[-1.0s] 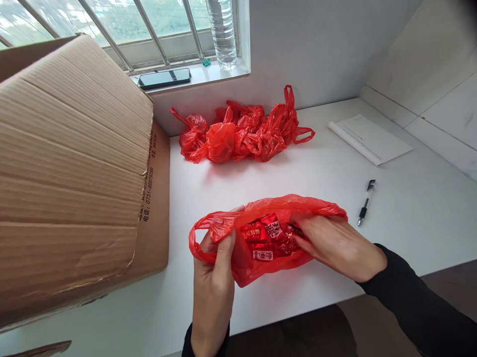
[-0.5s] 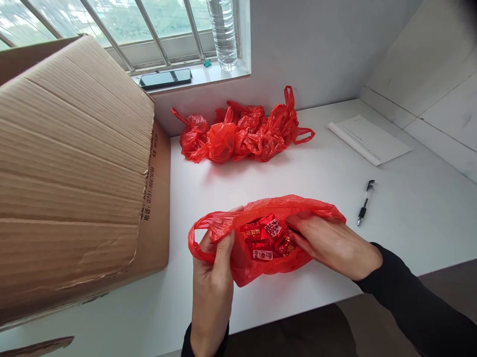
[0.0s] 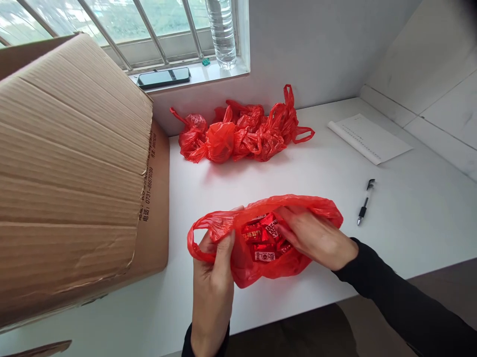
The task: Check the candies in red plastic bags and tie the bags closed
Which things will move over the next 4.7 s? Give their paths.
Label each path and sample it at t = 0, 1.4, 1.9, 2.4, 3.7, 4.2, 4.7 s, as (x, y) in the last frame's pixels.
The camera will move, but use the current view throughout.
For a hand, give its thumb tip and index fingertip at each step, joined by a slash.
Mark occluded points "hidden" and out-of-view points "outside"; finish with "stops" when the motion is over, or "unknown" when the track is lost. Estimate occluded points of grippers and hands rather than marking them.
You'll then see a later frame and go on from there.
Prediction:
red plastic bag of candies: (265, 239) (266, 238) (268, 238) (267, 238) (276, 233) (278, 260) (292, 313)
right hand: (283, 223)/(276, 219) (289, 227)/(278, 227) (283, 226)/(279, 224) (299, 249)/(288, 243) (348, 214)/(339, 207) (358, 232)/(352, 229) (312, 305)/(299, 315)

